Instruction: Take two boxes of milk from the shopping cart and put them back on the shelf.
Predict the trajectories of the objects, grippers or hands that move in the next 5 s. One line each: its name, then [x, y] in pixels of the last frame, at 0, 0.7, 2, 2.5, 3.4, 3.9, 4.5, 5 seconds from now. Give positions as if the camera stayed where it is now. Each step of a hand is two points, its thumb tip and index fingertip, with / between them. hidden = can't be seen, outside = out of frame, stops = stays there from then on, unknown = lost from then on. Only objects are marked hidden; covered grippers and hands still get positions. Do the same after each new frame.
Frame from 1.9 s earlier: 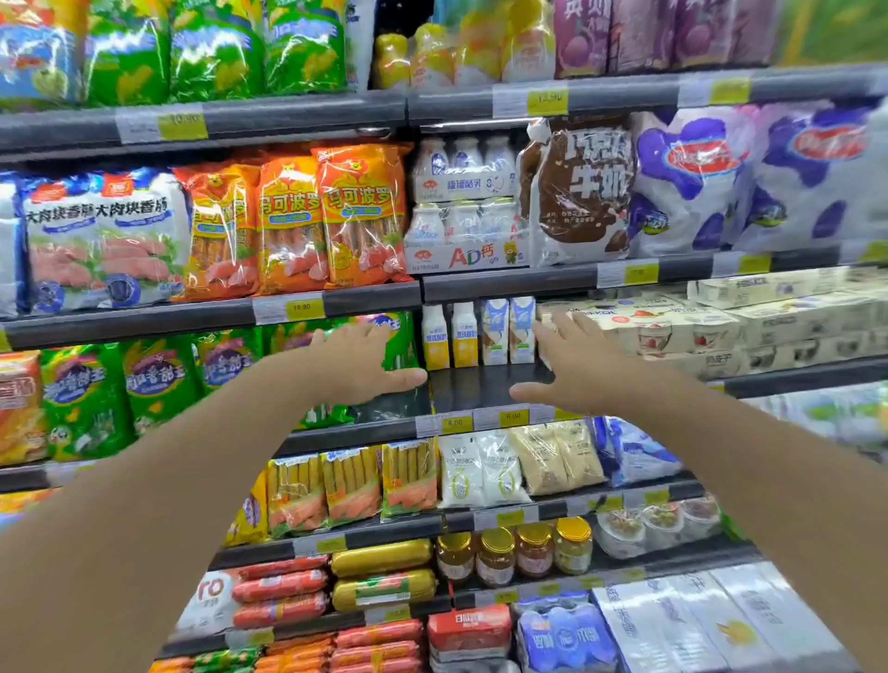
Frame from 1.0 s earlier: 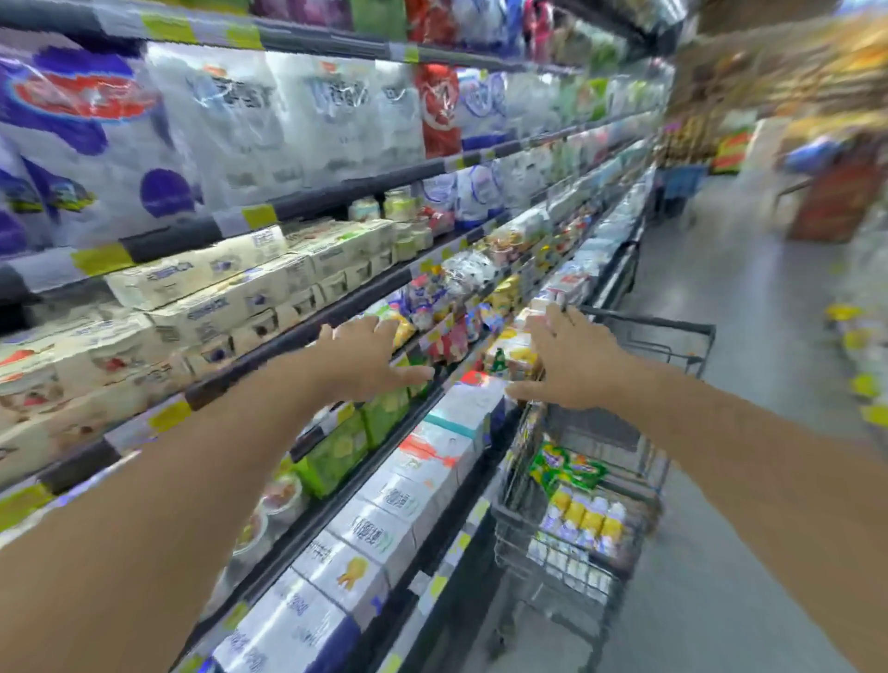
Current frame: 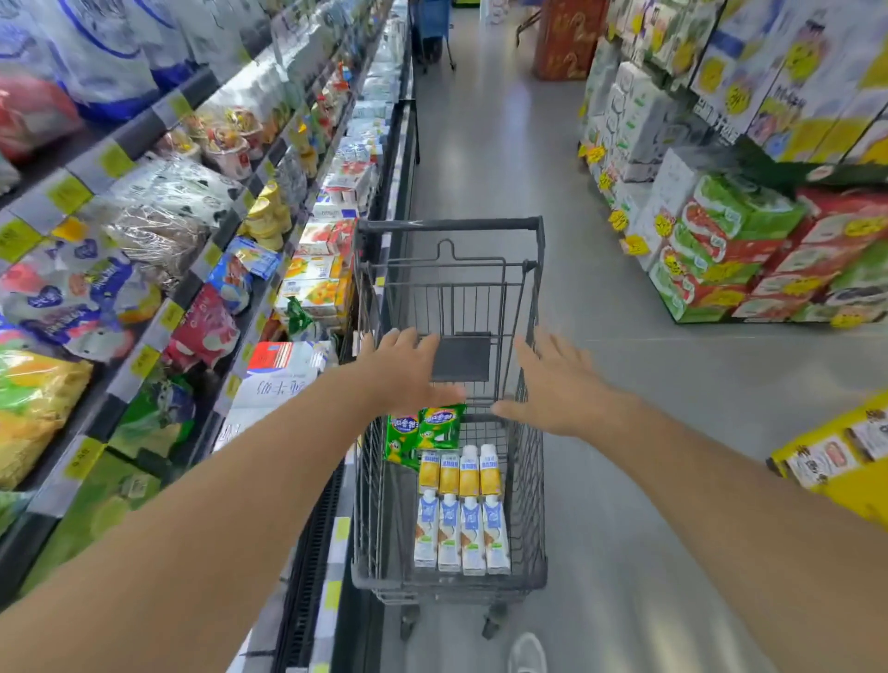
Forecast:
blue and white milk carton: [426, 530] [426, 530] [426, 531] [355, 347] hidden hidden hidden hidden
blue and white milk carton: [495, 536] [495, 536] [490, 521] [433, 346] hidden hidden hidden hidden
left hand: [466, 390]/[437, 331] [456, 482]/[435, 471] [441, 522]/[412, 529] [372, 351]/[343, 342] unknown
right hand: [493, 402]/[520, 330] [481, 491]/[492, 480] [476, 514]/[496, 513] [417, 351]/[433, 340] unknown

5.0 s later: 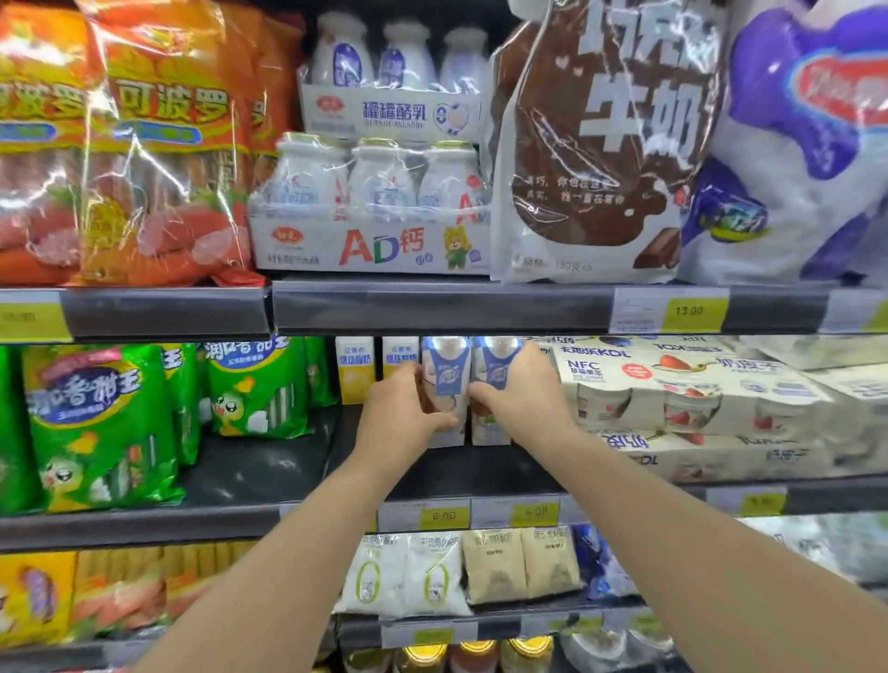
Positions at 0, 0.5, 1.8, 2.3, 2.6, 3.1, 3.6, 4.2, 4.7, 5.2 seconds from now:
left hand: [461, 418]/[437, 385] [461, 412]/[439, 379] outside unknown
right hand: [471, 384]/[510, 358] [480, 379]/[526, 355] outside unknown

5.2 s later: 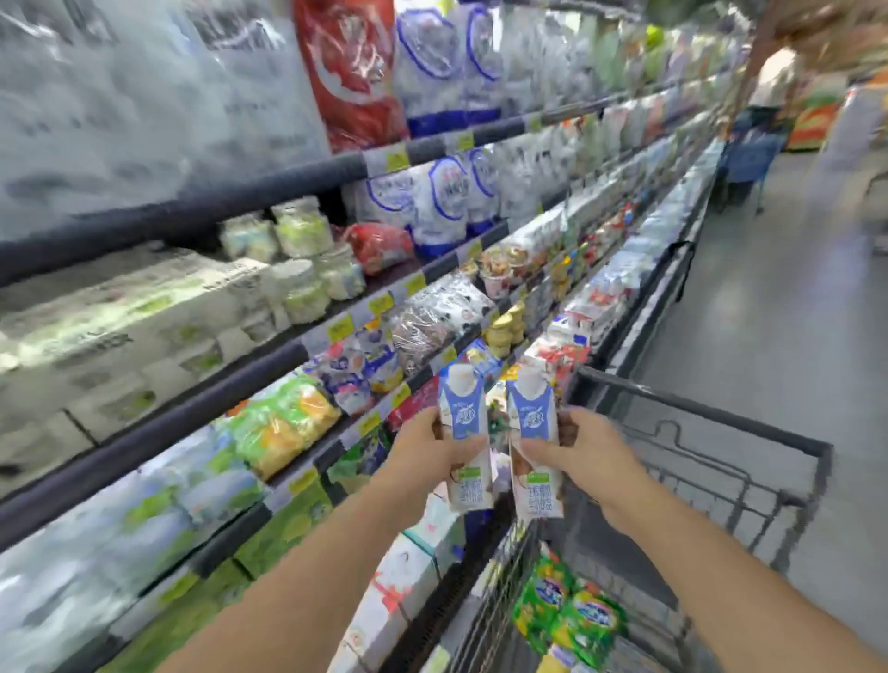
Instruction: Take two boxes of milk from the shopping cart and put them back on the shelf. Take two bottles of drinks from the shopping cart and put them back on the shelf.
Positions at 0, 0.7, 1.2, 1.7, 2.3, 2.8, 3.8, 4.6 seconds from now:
blue and white milk carton: [466, 438] outside hidden hidden hidden hidden hidden hidden
blue and white milk carton: [536, 441] outside hidden hidden hidden hidden hidden hidden

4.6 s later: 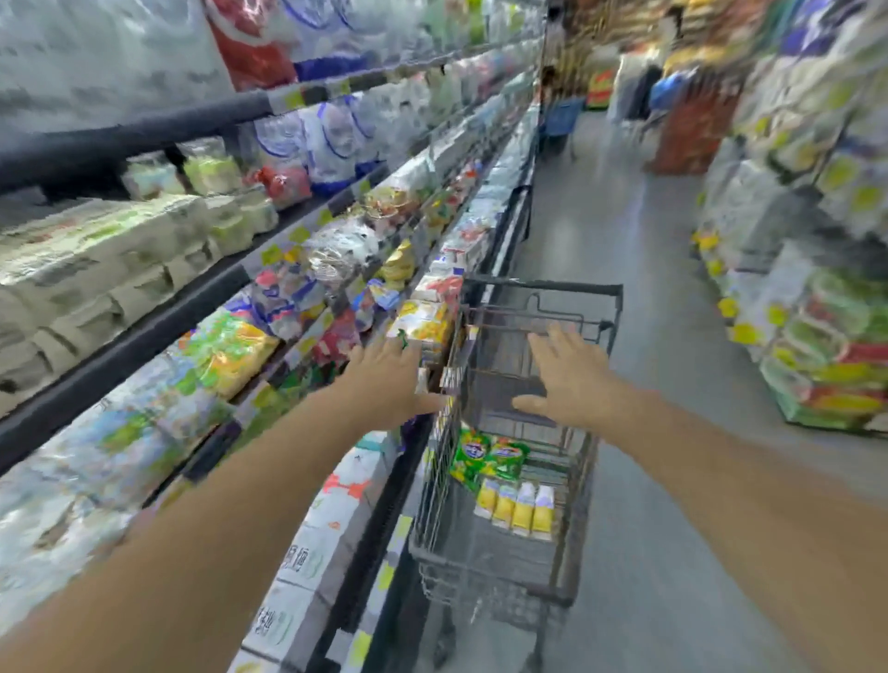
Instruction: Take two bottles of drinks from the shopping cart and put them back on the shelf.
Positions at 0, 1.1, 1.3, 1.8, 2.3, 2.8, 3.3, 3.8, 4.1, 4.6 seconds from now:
yellow and white yogurt drink bottle: [487, 498] [487, 498] [488, 499] [492, 503] [488, 495] [448, 360] [216, 359] hidden hidden hidden
yellow and white yogurt drink bottle: [542, 511] [542, 511] [543, 509] [546, 525] [537, 490] [499, 348] [302, 313] hidden hidden hidden
left hand: [452, 393]/[420, 340] [503, 466]/[484, 462] [500, 488]/[479, 483] [499, 489]/[480, 491] [494, 491]/[487, 492] [455, 369]/[441, 367] [259, 378]/[226, 358] unknown
right hand: [516, 396]/[542, 328] [537, 463]/[554, 468] [532, 494]/[545, 504] [532, 510]/[553, 521] [522, 484]/[536, 488] [481, 347]/[493, 349] [297, 331]/[293, 308] unknown

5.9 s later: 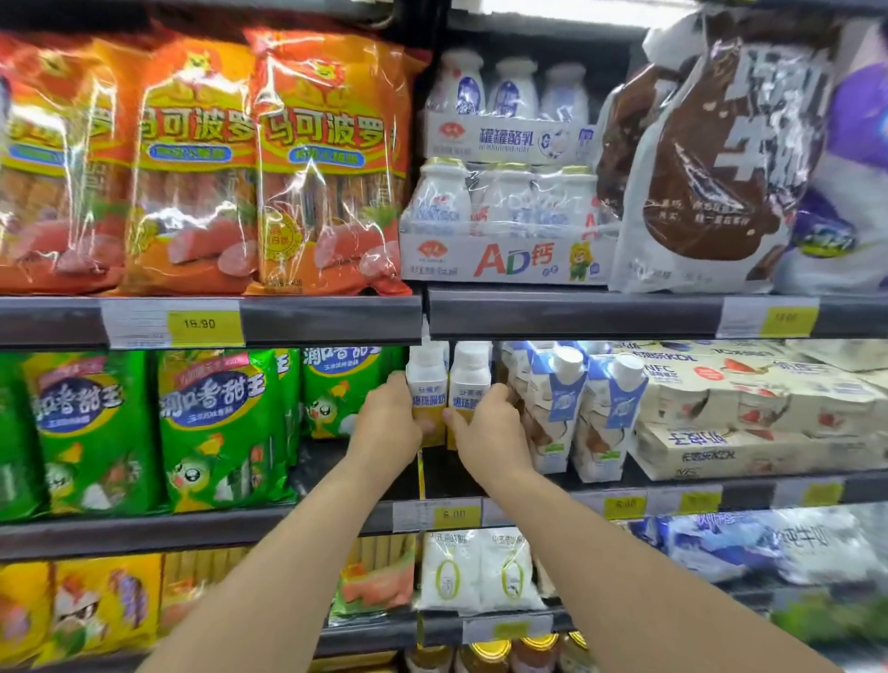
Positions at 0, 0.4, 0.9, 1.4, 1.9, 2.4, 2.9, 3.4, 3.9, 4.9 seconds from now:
left hand: [430, 418]/[412, 392] [434, 418]/[415, 390] [438, 419]/[417, 392] [438, 419]/[418, 388] [429, 428]/[389, 395] [751, 559]/[691, 478] outside outside outside outside
right hand: [451, 408]/[480, 399] [464, 404]/[494, 399] [474, 408]/[492, 394] [478, 413]/[492, 399] [453, 425]/[491, 411] [816, 571]/[825, 521] outside unknown

